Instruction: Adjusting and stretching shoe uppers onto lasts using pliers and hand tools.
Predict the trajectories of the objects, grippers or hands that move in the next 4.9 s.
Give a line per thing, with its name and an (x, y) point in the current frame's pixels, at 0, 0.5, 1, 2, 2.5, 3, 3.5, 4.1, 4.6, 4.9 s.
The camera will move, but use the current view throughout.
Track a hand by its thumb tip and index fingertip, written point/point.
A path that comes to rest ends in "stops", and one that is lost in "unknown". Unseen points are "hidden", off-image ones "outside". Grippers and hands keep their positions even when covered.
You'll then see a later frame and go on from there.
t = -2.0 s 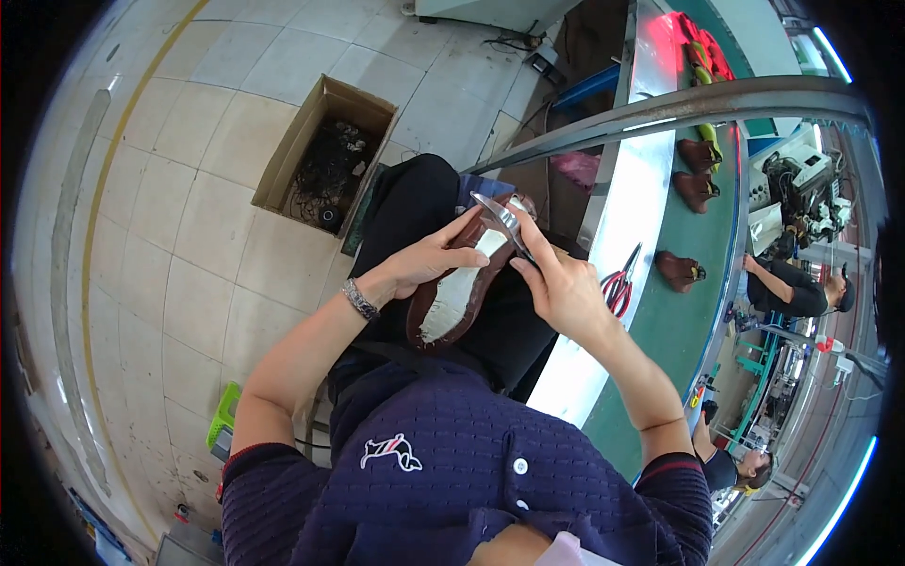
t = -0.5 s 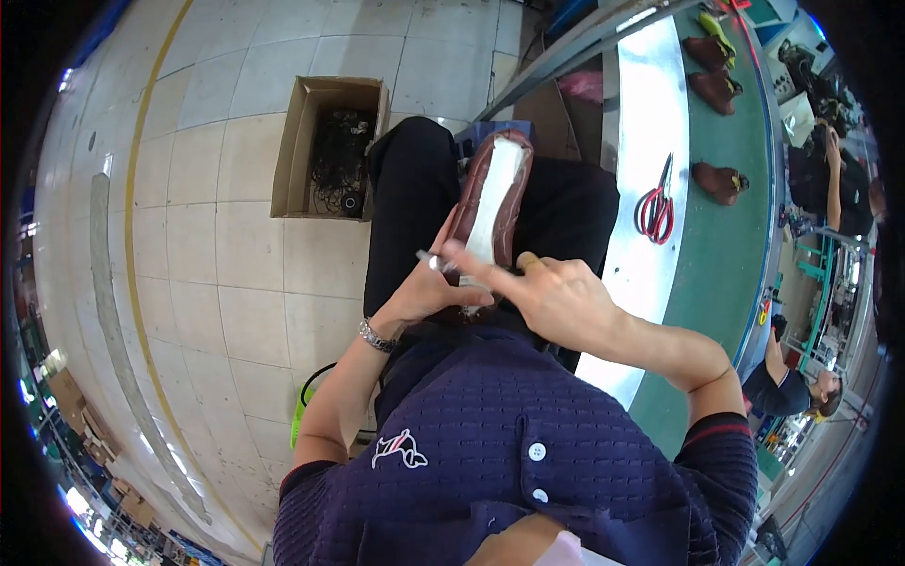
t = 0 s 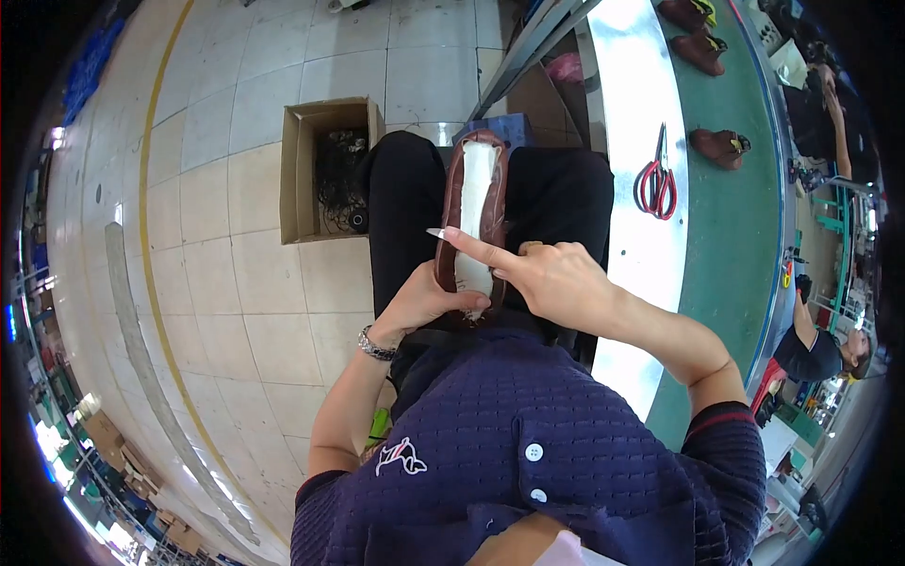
brown leather ankle boot on last: (474, 226) (476, 227) (495, 220) (510, 279) (509, 278) (533, 307) (609, 293) (663, 260) (725, 305) (725, 305)
green-handled lasting pliers: (488, 255) (533, 192) (622, 203) (555, 326) (546, 329) (620, 300) (637, 313) stops
left hand: (488, 301)/(483, 275) (470, 232)/(455, 177) (497, 275)/(467, 169) (512, 248)/(505, 239) (495, 241)/(500, 219) (500, 201)/(547, 253) (606, 163)/(627, 249) (544, 138)/(577, 180) (484, 163)/(514, 183) (505, 174)/(526, 187)
right hand: (521, 269)/(459, 227) (535, 233)/(513, 168) (622, 207)/(599, 181) (532, 319)/(541, 347) (523, 326)/(536, 342) (620, 314)/(624, 303) (598, 248)/(594, 226) (615, 299)/(607, 285) (728, 263)/(707, 234) (715, 147)/(724, 151)

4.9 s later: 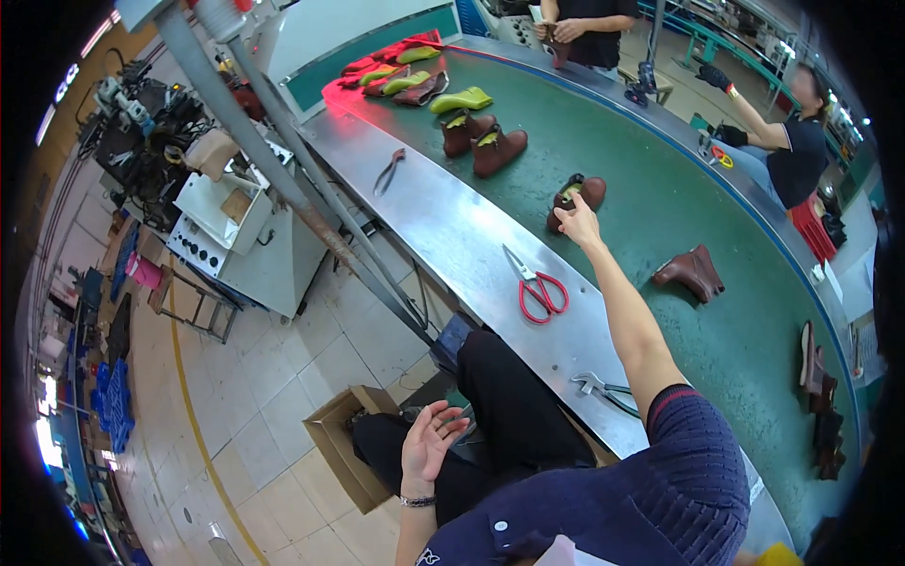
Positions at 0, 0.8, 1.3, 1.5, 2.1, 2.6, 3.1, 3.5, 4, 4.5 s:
green-handled lasting pliers: (605, 392) (605, 392) (605, 392) (605, 392) (605, 392) (605, 392) (612, 389) (576, 406) (423, 425) (432, 420)
brown leather ankle boot on last: (575, 202) (498, 405) (455, 433) (439, 418) (437, 423) (471, 448) (410, 472) (434, 452) (440, 450) (442, 449)
left hand: (422, 411)/(445, 405) (515, 450)/(471, 366) (491, 472)/(425, 413) (480, 460)/(407, 407) (473, 463)/(402, 411) (482, 467)/(414, 435) (394, 485)/(400, 471) (405, 437)/(415, 427) (393, 418)/(387, 394) (400, 414)/(398, 396)
right hand: (553, 210)/(567, 197) (486, 344)/(505, 352) (441, 397)/(434, 389) (466, 449)/(449, 396) (487, 444)/(452, 415) (507, 453)/(478, 450) (614, 402)/(620, 371) (570, 401)/(565, 389) (434, 433)/(427, 402) (448, 432)/(432, 399)

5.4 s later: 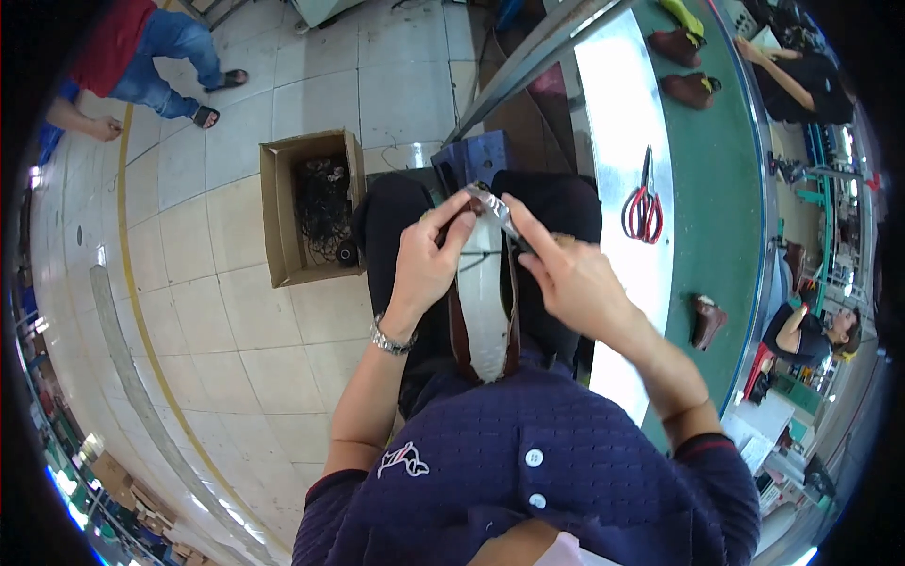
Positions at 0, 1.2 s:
green-handled lasting pliers: (512, 233) (575, 330)
brown leather ankle boot on last: (484, 287) (501, 297)
left hand: (469, 218)/(470, 192) (497, 342)/(472, 254)
right hand: (528, 254)/(515, 192) (509, 367)/(527, 302)

